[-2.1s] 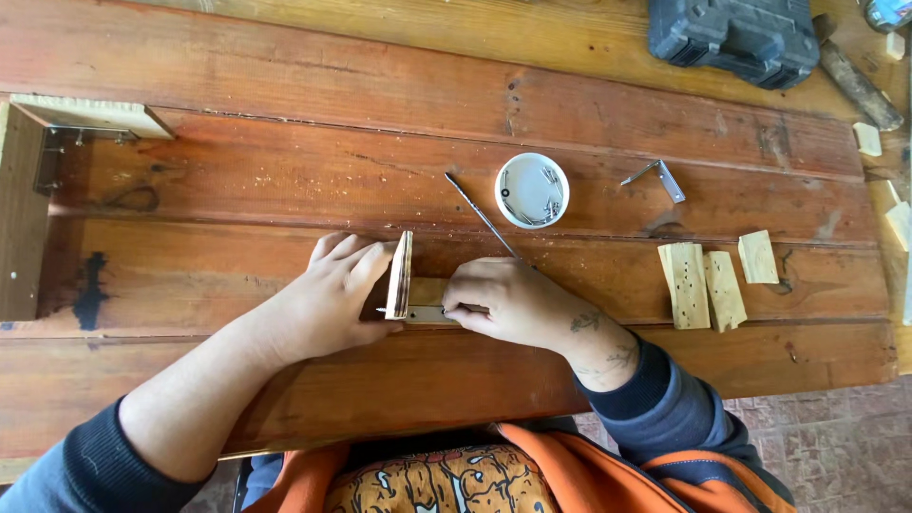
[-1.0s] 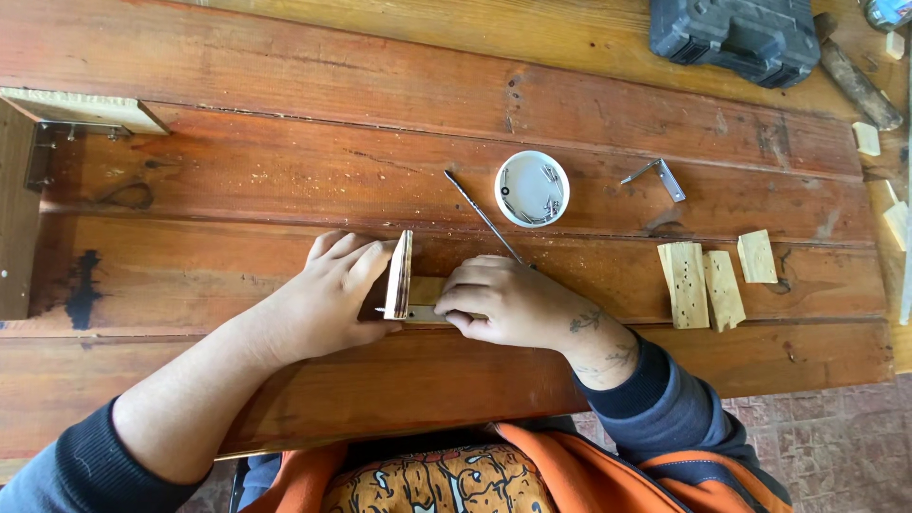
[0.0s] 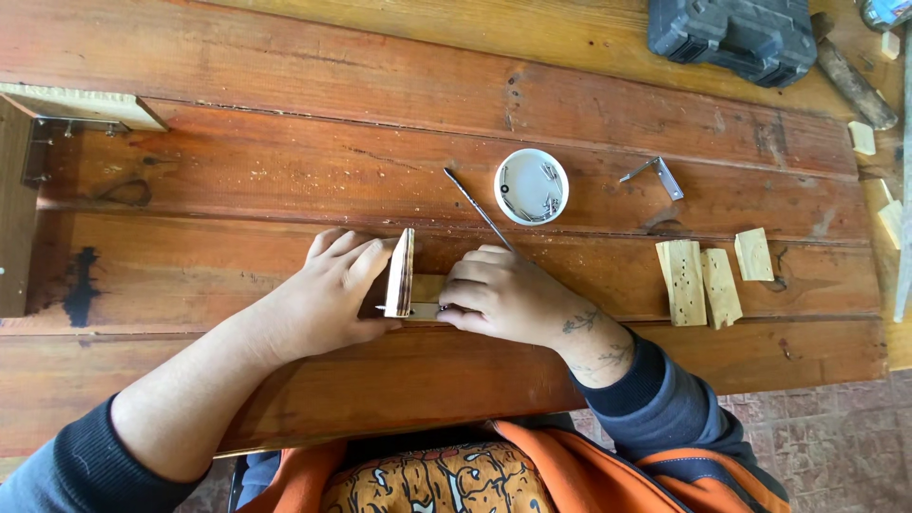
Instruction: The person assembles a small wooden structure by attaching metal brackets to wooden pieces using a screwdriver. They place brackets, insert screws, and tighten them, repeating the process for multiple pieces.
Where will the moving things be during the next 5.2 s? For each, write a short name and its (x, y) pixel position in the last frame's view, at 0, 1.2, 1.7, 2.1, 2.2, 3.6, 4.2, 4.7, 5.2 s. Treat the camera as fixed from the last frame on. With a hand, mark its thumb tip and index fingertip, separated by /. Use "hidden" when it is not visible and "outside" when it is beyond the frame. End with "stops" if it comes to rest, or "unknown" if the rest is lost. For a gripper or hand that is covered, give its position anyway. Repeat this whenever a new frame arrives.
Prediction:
screwdriver with black and green handle: (496, 231) (496, 231) (496, 231) (496, 231) (496, 231) (496, 231) (496, 231) (496, 231) (527, 266)
small metal screw: hidden hidden hidden (431, 304) (413, 311) stops
right hand: (439, 309)/(441, 302) (518, 175)/(517, 170) (512, 181)/(518, 180) (440, 308)/(435, 299) (421, 309)/(418, 305) (411, 308)/(415, 309) (411, 312)/(412, 310) (407, 313)/(413, 312) (539, 293)/(553, 287)

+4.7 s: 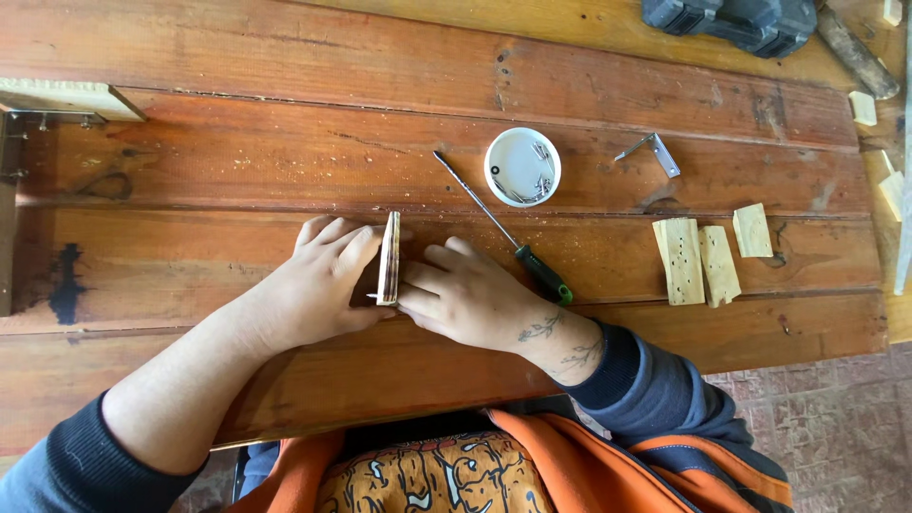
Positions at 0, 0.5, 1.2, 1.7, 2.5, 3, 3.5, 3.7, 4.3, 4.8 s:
screwdriver with black and green handle: (517, 245) (521, 248) (556, 207) (448, 183) (461, 255) (457, 259) (453, 260) (444, 264) (424, 269) (404, 281)
left hand: (382, 319)/(383, 247) (379, 312)/(379, 242) (377, 303)/(371, 220) (379, 307)/(396, 231) (387, 319)/(381, 250) (388, 318)/(382, 247) (389, 319)/(380, 249) (385, 317)/(379, 249) (383, 316)/(377, 249) (385, 315)/(382, 239)
right hand: (401, 301)/(407, 299) (534, 276)/(548, 269) (584, 220)/(586, 180) (450, 206)/(440, 137) (456, 265)/(464, 179) (458, 274)/(446, 181) (449, 279)/(435, 189) (441, 283)/(421, 195) (410, 287)/(385, 221) (386, 293)/(350, 225)

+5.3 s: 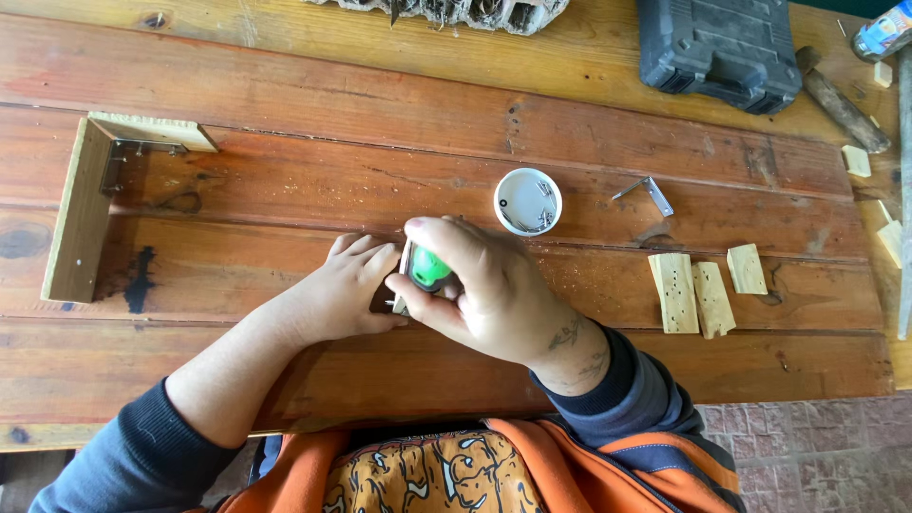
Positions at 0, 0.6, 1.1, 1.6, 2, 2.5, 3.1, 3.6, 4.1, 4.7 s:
L-shaped wooden assembly with metal bracket: (400, 292) (401, 294) (405, 290) (408, 286) (412, 292) (410, 294) (418, 288) (419, 287) (413, 283) (411, 282)
screwdriver with black and green handle: (426, 275) (426, 274) (429, 293) (439, 267) (452, 250) (455, 257) (495, 226) (503, 248) (488, 248) (488, 248)
right hand: (401, 271)/(396, 214) (407, 283)/(386, 219) (413, 307)/(384, 291) (408, 274)/(424, 203) (416, 250)/(458, 191) (416, 254)/(464, 197) (500, 243)/(503, 220) (517, 274)/(519, 245) (426, 307)/(434, 294) (419, 308)/(419, 304)

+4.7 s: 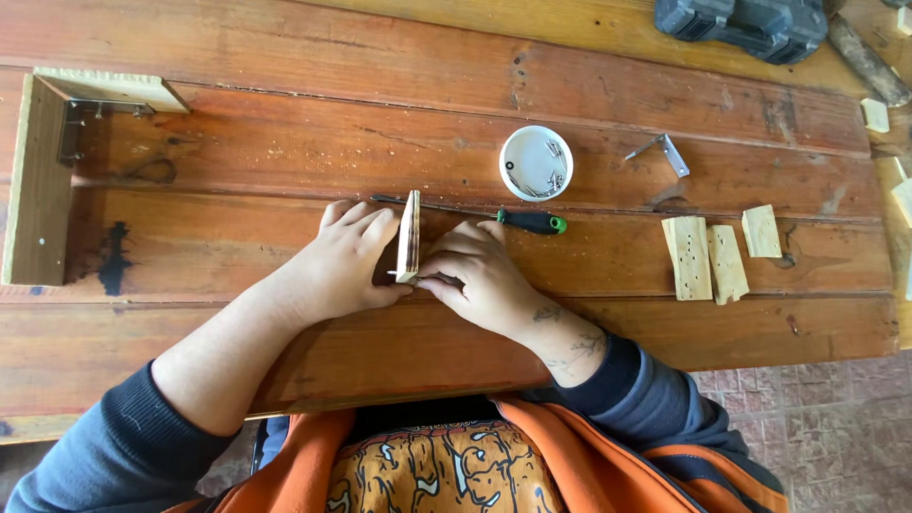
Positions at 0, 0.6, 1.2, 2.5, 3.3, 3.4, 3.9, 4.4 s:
L-shaped wooden assembly with metal bracket: (412, 254) (414, 254) (414, 256) (420, 259) (411, 258) (419, 271) (382, 266) (349, 229)
small metal screw: hidden hidden hidden (448, 279) (471, 232) (466, 231) hidden hidden
small metal screw: (419, 279) hidden hidden (422, 279) (439, 251) (442, 252) hidden hidden
left hand: (401, 298)/(393, 235) (399, 299)/(395, 234) (402, 299)/(396, 234) (400, 300)/(392, 237) (383, 252)/(402, 174) (365, 231)/(376, 154) (400, 251)/(419, 213) (359, 196)/(366, 158)
right hand: (422, 281)/(422, 278) (416, 280)/(426, 270) (419, 281)/(423, 279) (448, 279)/(454, 273) (495, 215)/(452, 194) (485, 203)/(437, 195) (400, 174)/(337, 179) (504, 227)/(494, 198)

